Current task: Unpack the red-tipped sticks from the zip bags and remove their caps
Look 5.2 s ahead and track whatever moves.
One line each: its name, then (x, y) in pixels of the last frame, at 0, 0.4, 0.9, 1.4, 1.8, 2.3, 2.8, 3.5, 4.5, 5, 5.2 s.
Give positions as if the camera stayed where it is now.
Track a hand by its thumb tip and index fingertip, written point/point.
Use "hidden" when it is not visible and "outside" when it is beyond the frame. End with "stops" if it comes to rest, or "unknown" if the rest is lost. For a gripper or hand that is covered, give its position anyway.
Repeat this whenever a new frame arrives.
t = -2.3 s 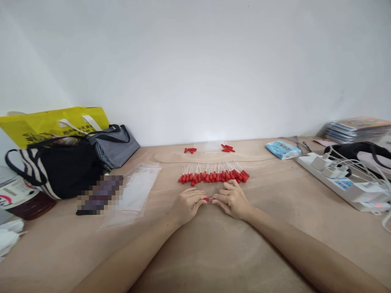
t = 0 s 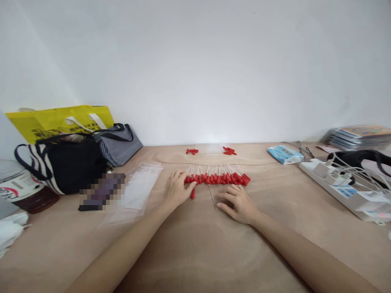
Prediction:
clear glass tube: (211, 196) (211, 196) (211, 196) (211, 196) (211, 196) (211, 196) (211, 196) (211, 196) (208, 198) (203, 199) (203, 199)
red rubber cap: hidden hidden (178, 178) (207, 198) (207, 200) (208, 201) (209, 204) (186, 191) (191, 192) stops
clear glass tube: hidden hidden hidden (214, 199) (214, 200) (214, 201) (215, 203) (219, 191) (214, 196) (213, 200) (213, 200)
left hand: (193, 184)/(190, 181) (197, 178)/(194, 179) (186, 180)/(186, 183) (202, 195)/(203, 198) (209, 203)/(210, 196) (210, 204)/(212, 199) (209, 205)/(209, 206) (188, 192)/(190, 186) (193, 192)/(192, 192) (185, 182)/(185, 176) (185, 180)/(187, 177)
right hand: (218, 206)/(216, 197) (219, 203)/(217, 202) (222, 197)/(219, 190) (217, 201)/(213, 198) (217, 201)/(213, 201) (215, 203)/(210, 200) (217, 205)/(214, 205) (227, 195)/(218, 189) (214, 196)/(212, 194) (218, 198)/(214, 197) (218, 198)/(214, 197)

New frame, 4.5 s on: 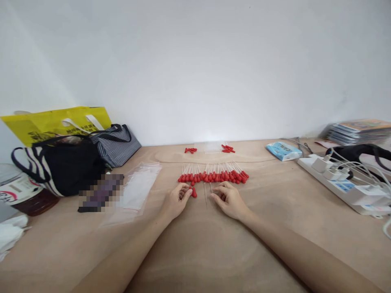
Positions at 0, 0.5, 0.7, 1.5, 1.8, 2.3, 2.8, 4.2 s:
red rubber cap: (180, 179) (181, 179) (182, 178) (205, 195) (207, 197) (208, 198) (208, 201) (188, 191)
clear glass tube: hidden hidden (183, 169) (213, 194) (215, 197) (214, 199) (214, 201) (211, 195)
left hand: (192, 191)/(190, 191) (184, 181)/(184, 175) (183, 180)/(186, 177) (199, 196)/(206, 196) (203, 202)/(210, 194) (208, 200)/(213, 193) (205, 201)/(210, 201) (187, 188)/(187, 189)
right hand: (212, 195)/(211, 192) (216, 196)/(212, 196) (216, 196)/(212, 196) (216, 201)/(211, 188) (216, 199)/(212, 194) (215, 199)/(210, 195) (216, 200)/(213, 201) (214, 197)/(210, 199)

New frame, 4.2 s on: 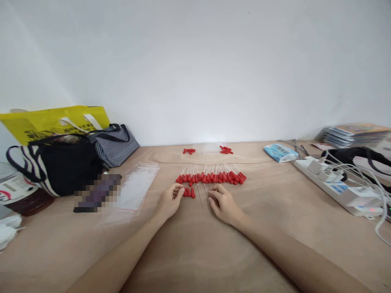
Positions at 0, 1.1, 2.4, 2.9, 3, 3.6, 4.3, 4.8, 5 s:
red rubber cap: hidden (177, 179) (207, 199) (205, 202) (205, 203) (190, 194) (182, 190) stops
clear glass tube: hidden hidden (212, 199) (211, 202) (211, 202) (219, 195) (214, 192) (208, 193) (208, 195)
left hand: (185, 189)/(184, 190) (178, 178)/(177, 184) (208, 201)/(211, 194) (206, 203)/(208, 203) (206, 204)/(208, 203) (194, 199)/(198, 197) (185, 188)/(181, 189) (181, 181)/(178, 181) (185, 179)/(182, 180)
right hand: (211, 198)/(208, 200) (215, 198)/(211, 198) (215, 200)/(207, 197) (215, 202)/(210, 202) (215, 202)/(210, 202) (223, 197)/(216, 195) (219, 194)/(216, 197) (207, 204)/(207, 199) (209, 200)/(208, 198)

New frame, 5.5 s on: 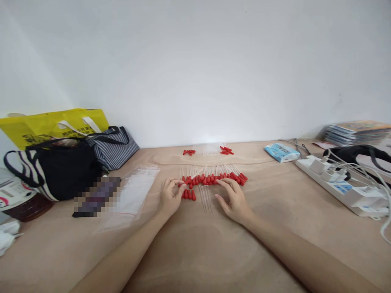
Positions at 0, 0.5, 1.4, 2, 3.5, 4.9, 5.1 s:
red rubber cap: (183, 184) (206, 201) (206, 208) (205, 208) (180, 191) stops
clear glass tube: hidden (214, 201) (213, 208) (212, 208) (206, 200) stops
red rubber cap: (179, 183) (179, 183) (179, 183) (179, 183) (180, 180) (204, 202) (204, 203)
clear glass tube: (181, 173) (181, 173) (181, 173) (181, 173) (180, 171) (211, 202) (211, 203)
left hand: (184, 184)/(183, 184) (203, 204)/(203, 202) (207, 209)/(209, 210) (205, 209)/(210, 210) (178, 180)/(175, 179) (206, 204)/(208, 199) (207, 206)/(209, 195)
right hand: (219, 196)/(217, 182) (215, 201)/(212, 199) (215, 206)/(212, 208) (215, 208)/(211, 209) (212, 202)/(210, 202) stops

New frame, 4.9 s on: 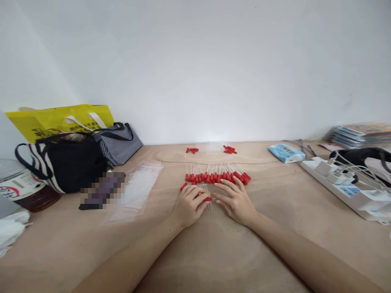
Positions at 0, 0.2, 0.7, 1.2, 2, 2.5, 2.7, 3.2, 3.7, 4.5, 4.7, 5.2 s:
red rubber cap: (207, 199) (207, 200) (208, 200) (208, 203) (204, 200) (181, 182) (182, 186) hidden hidden hidden hidden hidden
clear glass tube: (214, 199) (214, 200) (214, 201) (215, 203) (217, 202) (220, 189) (219, 190) (209, 195) stops
red rubber cap: hidden hidden hidden hidden hidden hidden hidden hidden (189, 176) (208, 200) stops
clear glass tube: hidden hidden hidden hidden hidden hidden hidden hidden (188, 168) (216, 201) (217, 201) (215, 203)
left hand: (209, 202)/(211, 197) (210, 203)/(212, 193) (208, 203)/(212, 199) (206, 205)/(210, 206) (202, 201)/(207, 201) (182, 183)/(185, 175) (186, 186)/(187, 182) (190, 179)/(186, 180) (191, 176)/(188, 179) (204, 202)/(204, 202) (206, 204)/(207, 200) (210, 204)/(211, 203)
right hand: (217, 200)/(213, 197) (217, 200)/(213, 197) (216, 203)/(211, 199) (218, 204)/(214, 205) (223, 202)/(219, 202) (228, 195)/(219, 187) (226, 194)/(221, 195) (208, 199)/(207, 196) (225, 192)/(228, 202) (218, 202)/(214, 194) (218, 202)/(213, 197) (218, 203)/(212, 201)

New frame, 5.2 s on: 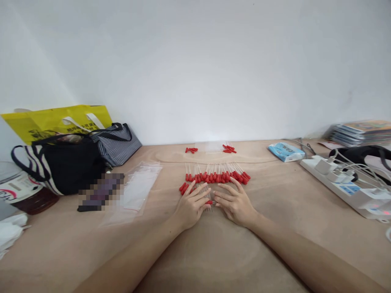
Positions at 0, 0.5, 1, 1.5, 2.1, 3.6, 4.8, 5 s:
red rubber cap: (209, 203) (209, 205) (208, 205) (209, 205) (180, 183) hidden hidden hidden
clear glass tube: (214, 203) (215, 205) (214, 205) (215, 205) (219, 189) (213, 197) stops
left hand: (210, 204)/(211, 203) (208, 205)/(210, 207) (208, 205)/(210, 207) (208, 206)/(211, 206) (181, 183)/(184, 177) (85, 192)/(87, 192) (180, 172)/(178, 178) (182, 174)/(181, 178)
right hand: (217, 203)/(212, 201) (218, 204)/(214, 204) (218, 205)/(214, 205) (218, 205)/(215, 206) (224, 196)/(216, 188) (223, 193)/(222, 196) (223, 193)/(221, 196) (225, 191)/(223, 180)

